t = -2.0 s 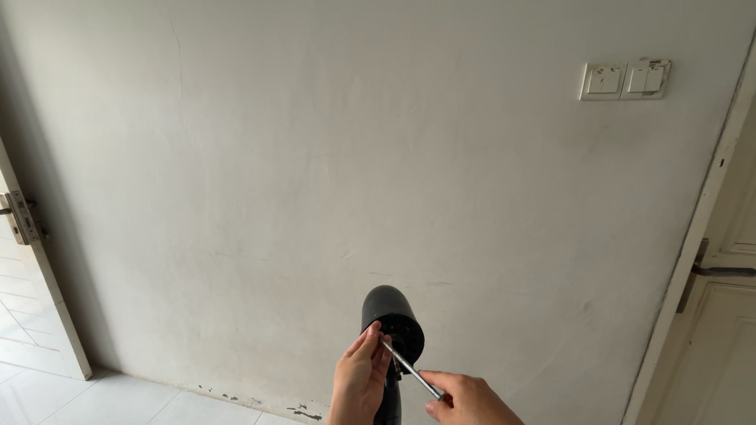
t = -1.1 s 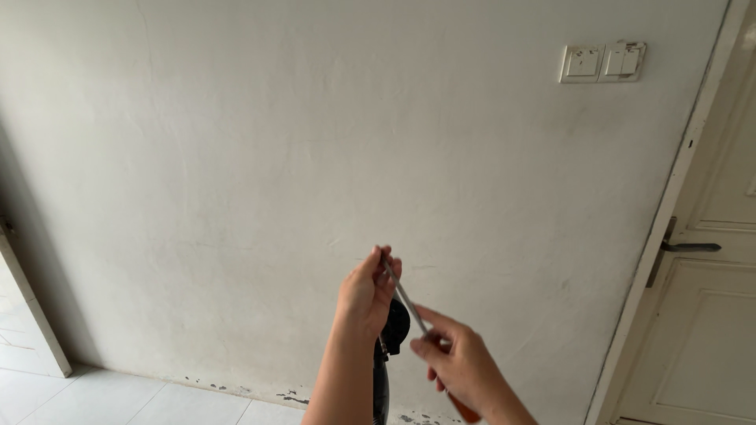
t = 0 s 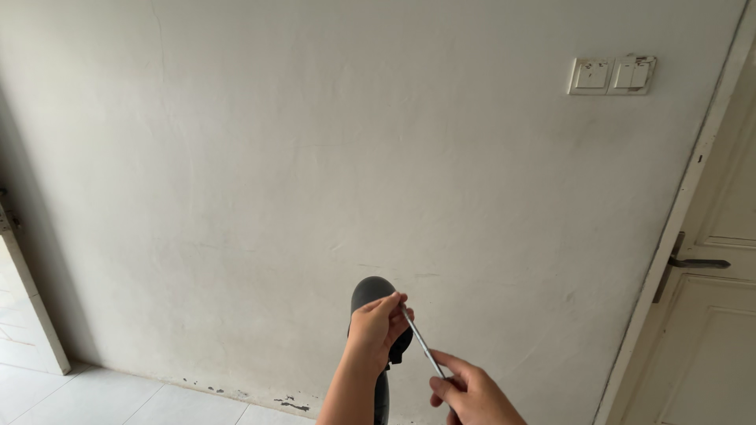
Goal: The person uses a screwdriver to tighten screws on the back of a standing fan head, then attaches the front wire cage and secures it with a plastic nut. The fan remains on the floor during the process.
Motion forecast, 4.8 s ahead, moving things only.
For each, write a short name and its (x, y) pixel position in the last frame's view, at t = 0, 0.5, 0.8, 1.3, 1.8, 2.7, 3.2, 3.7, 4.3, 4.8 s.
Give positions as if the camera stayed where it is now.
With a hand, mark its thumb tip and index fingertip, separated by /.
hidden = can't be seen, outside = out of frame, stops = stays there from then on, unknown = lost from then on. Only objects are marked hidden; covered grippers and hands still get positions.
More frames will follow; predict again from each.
screwdriver with orange handle: (442, 375) (436, 404) (431, 407) (422, 397) (422, 393) (420, 393) (423, 388) stops
small metal screw: (399, 300) (396, 333) stops
left hand: (392, 295)/(405, 301) (392, 329)/(404, 337) (360, 341)/(373, 339) (383, 343)/(392, 363) (385, 344)/(391, 363) (385, 346)/(392, 363) stops
right hand: (433, 380)/(432, 356) (431, 411)/(431, 389) (428, 413)/(427, 397) (419, 403)/(421, 392) (418, 394)/(419, 386) (428, 378)/(407, 391) (425, 372)/(418, 392) (419, 368)/(425, 383) (418, 369)/(421, 380) (411, 371)/(412, 383)

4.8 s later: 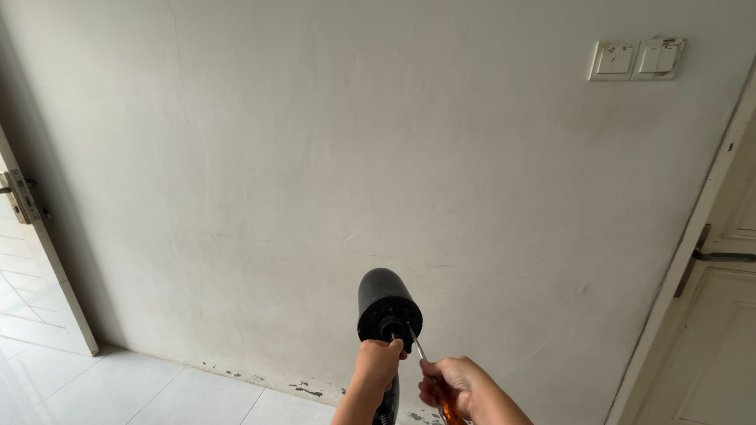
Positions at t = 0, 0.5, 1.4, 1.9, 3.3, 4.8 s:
screwdriver with orange handle: (432, 374) (432, 373) (435, 374) (433, 376) (431, 377) (396, 321)
left hand: (399, 342)/(404, 359) (398, 340)/(404, 358) (398, 343)/(403, 360) (399, 343)/(403, 361) (400, 345)/(403, 362) (331, 304)/(356, 290)
right hand: (424, 362)/(425, 374) (414, 347)/(421, 363) (421, 343)/(414, 354) (422, 342)/(412, 356) (413, 342)/(414, 345) (388, 323)/(391, 333)

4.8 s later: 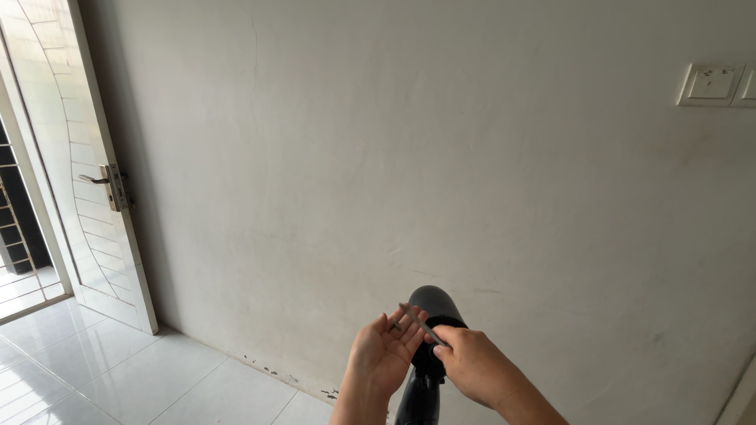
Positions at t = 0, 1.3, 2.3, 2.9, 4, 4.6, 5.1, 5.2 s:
screwdriver with orange handle: (446, 347) (465, 346) (461, 345) (460, 365) (473, 358) (463, 337) (465, 355) (459, 369)
small metal screw: (393, 325) (412, 316) (406, 307) (410, 317) (434, 274) (427, 235) (437, 252) (429, 275)
left hand: (380, 319)/(407, 308) (409, 322)/(416, 320) (395, 294)/(406, 303) (398, 311)/(411, 317) (429, 267)/(437, 277) (429, 229)/(434, 234) (440, 252)/(443, 257) (432, 273)/(437, 279)
right hand: (437, 347)/(440, 359) (454, 350)/(449, 346) (450, 348)/(444, 348) (447, 366)/(446, 368) (453, 326)/(461, 340) (441, 331)/(442, 318) (460, 350)/(453, 351) (457, 367)/(453, 374)

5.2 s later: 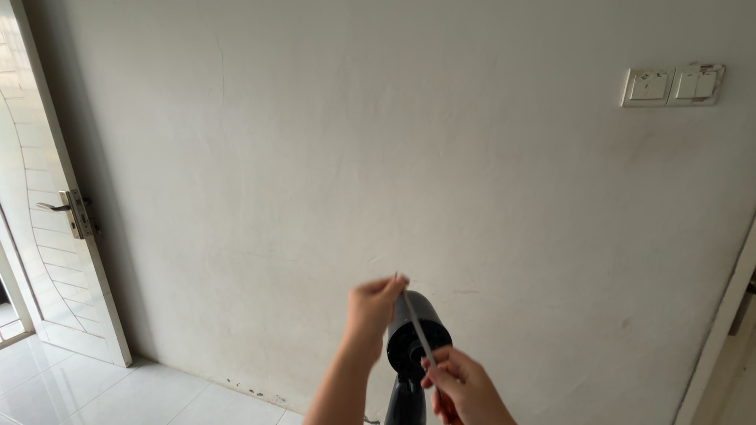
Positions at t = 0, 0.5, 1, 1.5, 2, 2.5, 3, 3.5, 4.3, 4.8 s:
screwdriver with orange handle: (435, 368) (427, 396) (414, 398) (400, 406) (402, 401) (402, 400) (408, 396) (413, 405) (411, 419) (413, 421)
small metal screw: (399, 280) (404, 327) (395, 332) (392, 347) (392, 347) (395, 341) (392, 338) (394, 344) (394, 354) (398, 360)
left hand: (402, 277)/(408, 282) (402, 320)/(411, 331) (399, 337)/(406, 350) (393, 375)/(403, 385) (393, 369)/(400, 376) (396, 363)/(399, 370) (380, 317)/(378, 307) (395, 323)/(408, 305) (388, 333)/(414, 312) (388, 337)/(414, 315)
right hand: (432, 367)/(429, 373) (423, 395)/(426, 405) (408, 398)/(410, 408) (398, 403)/(385, 413) (399, 392)/(390, 401) (393, 397)/(391, 406) (405, 385)/(403, 402) (418, 399)/(408, 405) (398, 403)/(408, 413) (397, 397)/(407, 408)

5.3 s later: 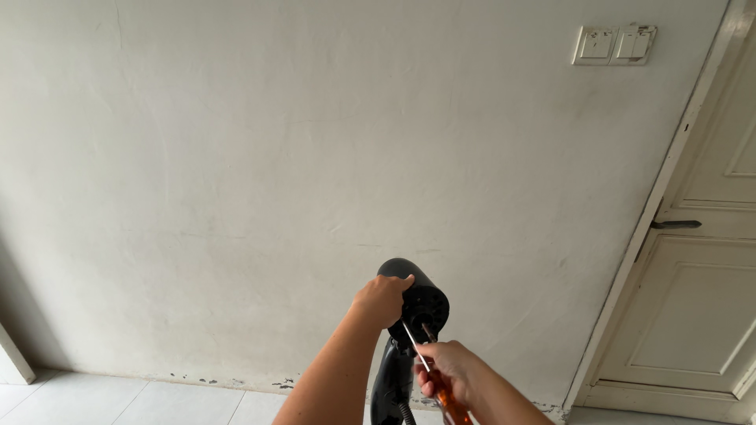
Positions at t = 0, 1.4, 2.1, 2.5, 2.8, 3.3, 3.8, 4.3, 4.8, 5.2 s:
screwdriver with orange handle: (432, 375) (432, 373) (429, 378) (430, 378) (431, 378) (432, 374) (447, 369) (444, 369) (431, 386) (430, 382)
right hand: (416, 345)/(421, 361) (416, 343)/(417, 356) (414, 341)/(415, 356) (408, 336)/(419, 351) (419, 344)/(424, 357) (409, 332)/(416, 348) (420, 325)/(418, 345) (421, 327)/(417, 341) (413, 341)/(408, 355) (407, 333)/(412, 347)

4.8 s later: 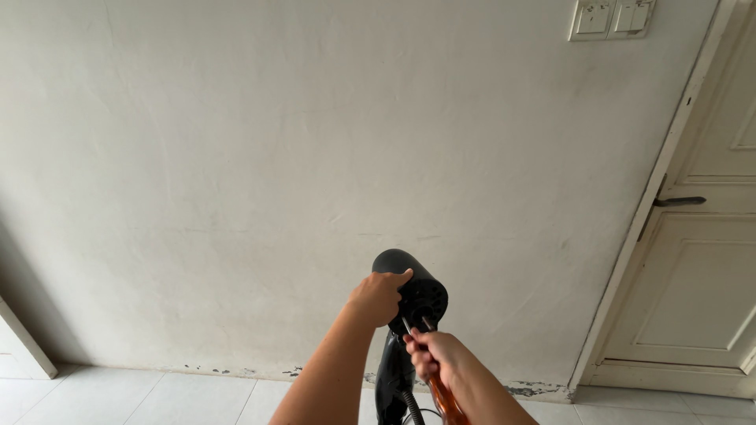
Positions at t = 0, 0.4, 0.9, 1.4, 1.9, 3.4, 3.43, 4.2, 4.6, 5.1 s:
screwdriver with orange handle: (431, 372) (430, 368) (421, 371) (423, 370) (422, 369) (464, 341) (465, 340) (477, 337) (463, 341) (463, 336)
small metal screw: hidden hidden hidden hidden hidden (420, 297) (420, 295) (435, 277) (427, 265) (438, 274)
left hand: (393, 298)/(411, 271) (389, 300)/(407, 271) (390, 300)/(407, 271) (390, 301)/(409, 271) (389, 300)/(406, 270) (418, 294)/(412, 288) (419, 291)/(413, 285) (438, 279)/(451, 291) (432, 269)/(442, 280) (447, 279)/(457, 295)
right hand: (412, 328)/(408, 342) (406, 321)/(411, 334) (408, 333)/(405, 336) (410, 324)/(410, 338) (410, 329)/(407, 335) (447, 332)/(445, 351) (447, 329)/(446, 348) (456, 299)/(449, 327) (447, 312)/(446, 335) (450, 321)/(449, 333)

